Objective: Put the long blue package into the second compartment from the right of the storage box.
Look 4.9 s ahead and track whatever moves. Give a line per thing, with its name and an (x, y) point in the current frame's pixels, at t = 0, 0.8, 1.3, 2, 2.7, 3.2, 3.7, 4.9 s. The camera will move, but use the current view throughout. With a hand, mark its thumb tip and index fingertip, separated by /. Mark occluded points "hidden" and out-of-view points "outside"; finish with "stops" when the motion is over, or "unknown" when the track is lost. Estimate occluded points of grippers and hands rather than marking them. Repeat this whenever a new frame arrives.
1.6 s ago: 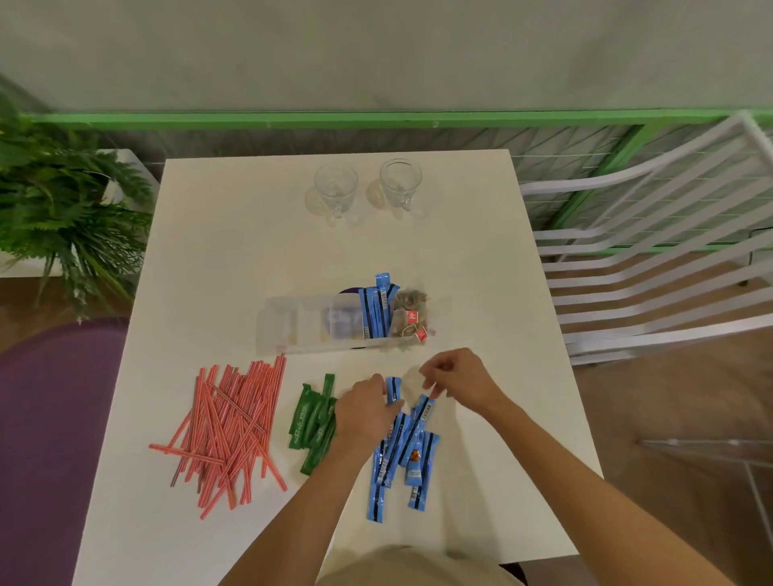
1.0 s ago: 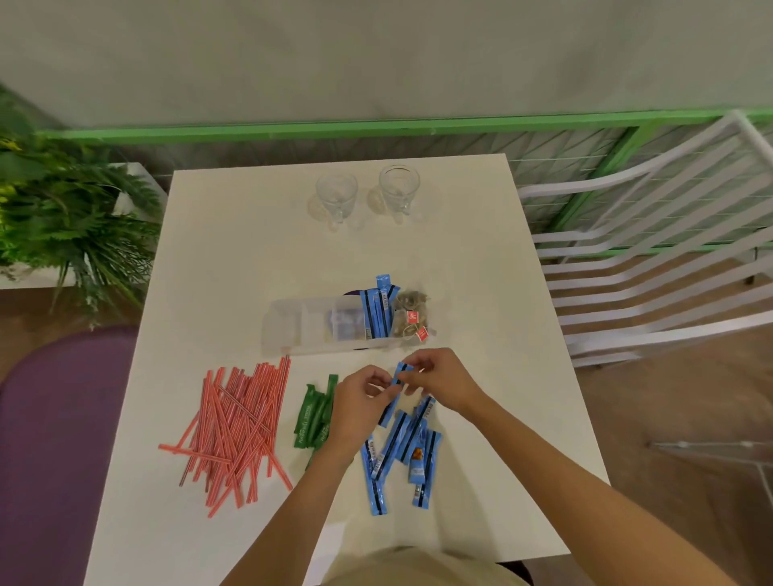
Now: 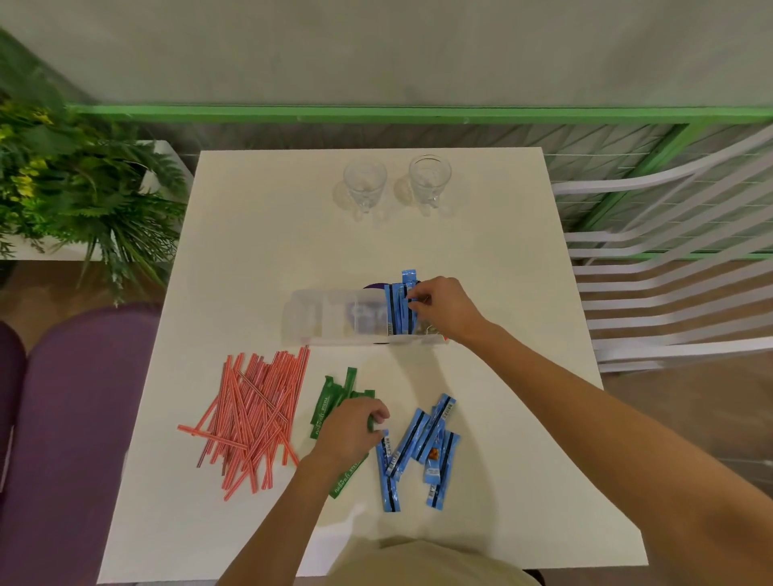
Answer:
long blue packet: (386, 471) (393, 489) (400, 453) (385, 300) (396, 309) stops
long blue packet: (407, 443) (407, 443) (407, 443) (407, 443) (413, 455) (409, 446) (401, 374) (389, 311)
left hand: (381, 433)/(387, 417) (374, 462)/(379, 458) (383, 443)/(386, 435) (378, 284)/(378, 278) (395, 299)/(394, 295) (372, 332)/(379, 327) (396, 369)/(395, 373) (379, 319)/(380, 306)
right hand: (416, 303)/(411, 300) (416, 408)/(409, 405) (407, 446)/(394, 447) (431, 433)/(414, 418) (437, 461)/(425, 456) (430, 451)/(422, 447) (401, 375)/(409, 373) (472, 420)/(462, 410)

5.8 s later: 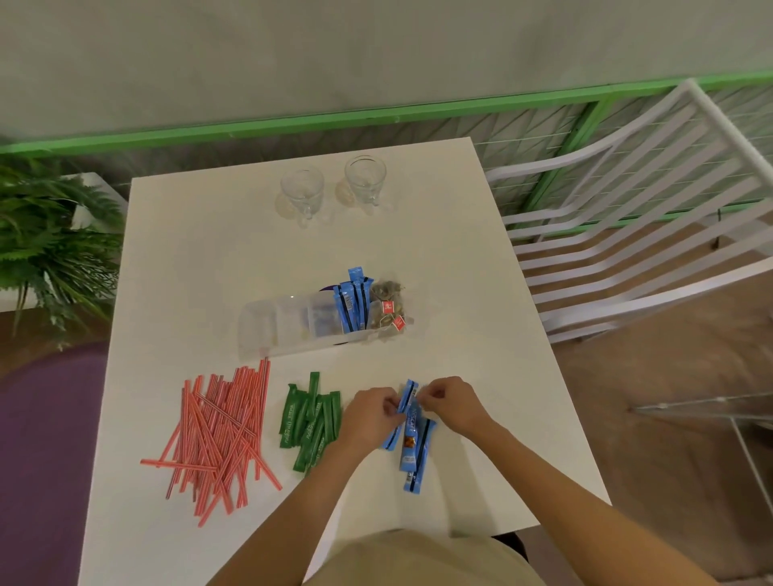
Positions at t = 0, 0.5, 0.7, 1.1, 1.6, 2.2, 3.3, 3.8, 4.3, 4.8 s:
long blue packet: (400, 414) (392, 367) (374, 312) (360, 301) (362, 299) hidden hidden hidden hidden hidden
long blue packet: (411, 439) (411, 439) (411, 439) (404, 425) (388, 417) (354, 376) (345, 320) (359, 315) stops
long blue packet: (422, 457) (422, 457) (422, 457) (422, 457) (422, 457) (415, 455) (424, 440) (411, 424) (387, 393) (368, 375)
left hand: (404, 415)/(401, 410) (403, 420)/(390, 407) (414, 422)/(397, 397) (408, 418)/(402, 407) (390, 416)/(390, 413) (356, 373)/(352, 374) (344, 318)/(336, 323) (357, 311)/(353, 314) (353, 337)/(354, 338) (362, 357)/(358, 360)
right hand: (419, 398)/(424, 409) (392, 345)/(396, 345) (381, 297)/(383, 298) (366, 289)/(365, 289) (370, 291)/(369, 281) (409, 433)/(439, 446) (432, 439)/(433, 438) (396, 416)/(408, 414) (377, 385)/(389, 386) (364, 374)/(368, 373)

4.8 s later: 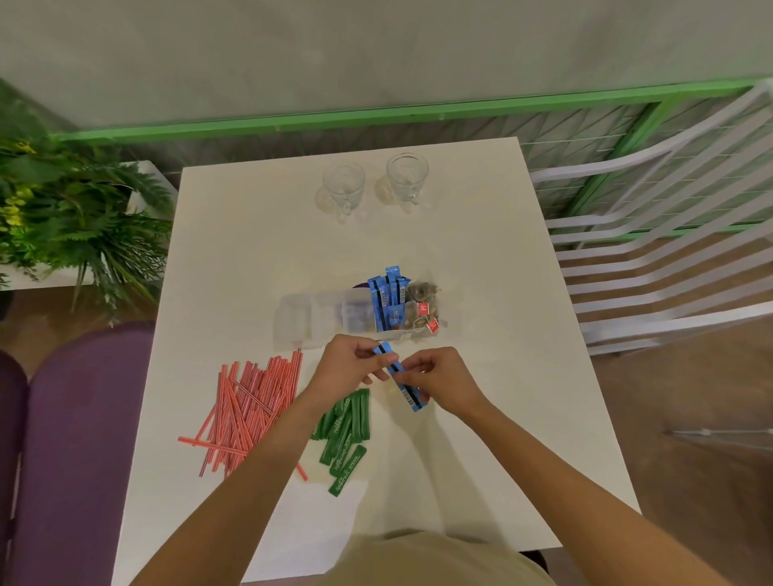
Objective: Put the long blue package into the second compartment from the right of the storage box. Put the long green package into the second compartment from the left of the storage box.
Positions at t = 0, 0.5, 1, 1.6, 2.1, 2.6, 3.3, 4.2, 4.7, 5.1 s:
long blue packet: (400, 376) (380, 330) (379, 307) (381, 307) hidden hidden hidden hidden hidden hidden
long green packet: (343, 387) (343, 387) (343, 387) (343, 387) (343, 387) (341, 388) (363, 398) (358, 308) (361, 292) (364, 293)
long green packet: (317, 399) (317, 399) (317, 399) (317, 399) (317, 399) (317, 399) (317, 399) (320, 397) (327, 350) (350, 293)
left hand: (395, 357)/(391, 360) (374, 310)/(372, 309) (382, 299)/(374, 290) (377, 302)/(371, 291) (333, 384)/(340, 383) (335, 385)/(338, 382) (360, 398)/(360, 410) (331, 404)/(320, 394) (329, 343)/(325, 337) (351, 288)/(352, 284)
right hand: (396, 375)/(400, 374) (405, 371)/(406, 381) (418, 386)/(416, 397) (423, 389)/(420, 403) (384, 335)/(378, 325) (383, 370)/(382, 378) (369, 382)/(367, 379) (368, 294)/(364, 291) (364, 277)/(359, 282) (367, 276)/(364, 281)

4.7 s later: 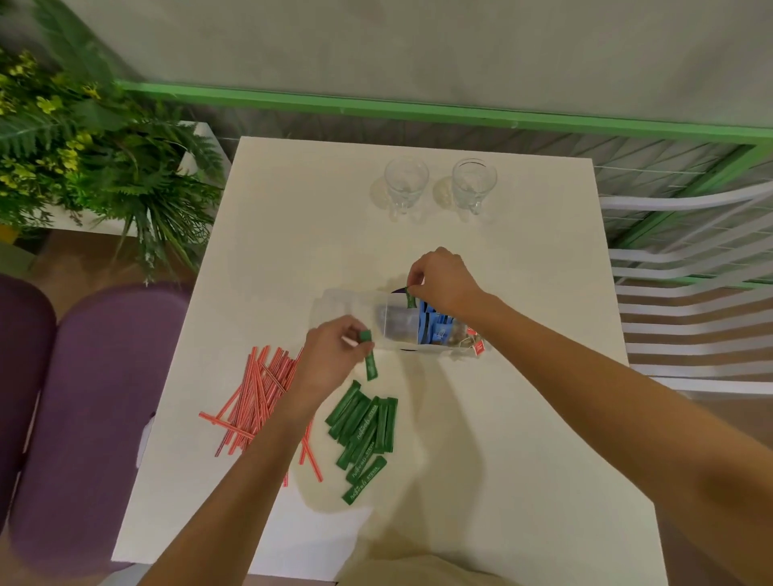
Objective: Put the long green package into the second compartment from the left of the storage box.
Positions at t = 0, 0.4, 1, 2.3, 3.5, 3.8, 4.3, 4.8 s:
long green packet: (368, 355) (399, 299) (404, 300) (404, 301) hidden hidden hidden hidden
long green packet: (343, 404) (343, 404) (343, 404) (346, 397) (390, 337) (393, 299) (400, 299) (393, 300)
long green packet: (390, 424) (390, 424) (390, 424) (408, 415) (415, 338) (407, 301) stops
left hand: (370, 348)/(368, 341) (401, 294)/(403, 290) (405, 297)/(406, 288) (349, 393)/(354, 372) (390, 329)/(390, 314) (393, 295)/(395, 284) (396, 297)/(400, 290) (378, 297)/(378, 282)
right hand: (416, 284)/(410, 290) (420, 284)/(414, 288) (417, 286)/(417, 277) (408, 413)/(406, 391) (423, 331)/(421, 328) (420, 296)/(414, 295) (422, 291)/(417, 292) (417, 285)/(413, 276)

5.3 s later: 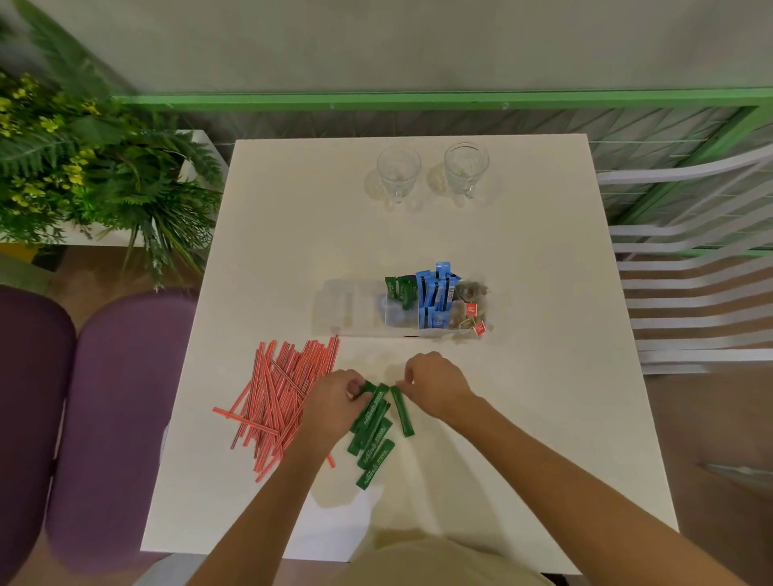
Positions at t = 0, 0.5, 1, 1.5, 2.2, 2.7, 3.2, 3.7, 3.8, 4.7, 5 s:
long green packet: (402, 411) (411, 415) (414, 371) (410, 294) (411, 295) (411, 293) hidden hidden hidden hidden hidden
long green packet: (356, 402) (358, 404) (383, 370) (396, 291) (399, 294) (395, 293) (395, 293) (395, 293) (395, 293) (395, 293) hidden
long green packet: hidden hidden (376, 411) (376, 411) (376, 411) (376, 411) (376, 411) (376, 411) (388, 420) (395, 407) (407, 330)
long green packet: hidden hidden (356, 408) (356, 408) (356, 408) (356, 408) (356, 408) (370, 417) (369, 419) (367, 426) (376, 395)
long green packet: hidden hidden (365, 410) (365, 410) (365, 410) (365, 410) (365, 410) (377, 419) (378, 420) (377, 424) (386, 388)
left hand: (369, 394)/(366, 388) (363, 393)/(365, 394) (383, 358)/(385, 354) (391, 281)/(390, 277) (396, 289)/(399, 284) (380, 307)/(381, 307) (380, 404)/(370, 387) (382, 413)/(379, 397) (379, 413)/(380, 398) (380, 420)/(383, 400) (379, 386)/(387, 368)
right hand: (400, 380)/(411, 379) (405, 396)/(412, 389) (409, 360)/(409, 347) (412, 286)/(417, 285) (413, 287)/(416, 287) (427, 289)/(420, 289) (409, 313)/(405, 314) (402, 398)/(404, 406) (400, 397)/(401, 406) (400, 398)/(395, 389) (419, 322)/(411, 314)

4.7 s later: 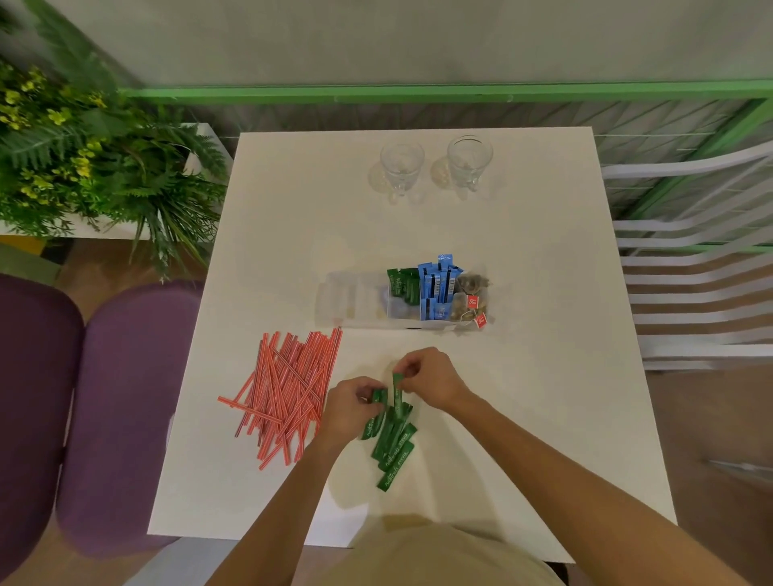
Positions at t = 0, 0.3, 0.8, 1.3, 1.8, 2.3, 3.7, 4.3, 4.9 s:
long green packet: (397, 395) (409, 318) (412, 288) (411, 288) hidden hidden hidden hidden hidden
long green packet: (370, 413) (379, 383) (380, 377) (379, 385) (381, 365) (393, 361) (401, 287) stops
long green packet: (379, 412) (388, 376) (389, 368) (387, 376) (390, 355) (405, 349) (414, 289) (416, 296) (414, 297)
left hand: (382, 408)/(385, 388) (382, 374)/(390, 357) (383, 366)/(390, 352) (380, 376)/(387, 362) (383, 355)/(384, 336) (396, 346)/(390, 329) (397, 273)/(403, 270) (397, 282)/(398, 281) (399, 417)/(389, 407)
right hand: (403, 387)/(397, 377) (421, 311)/(413, 303) (413, 283)/(405, 283) (418, 278)/(410, 280) (388, 315)/(395, 321) (400, 338)/(402, 341) (416, 275)/(412, 277) (423, 269)/(417, 272) (418, 394)/(426, 406)

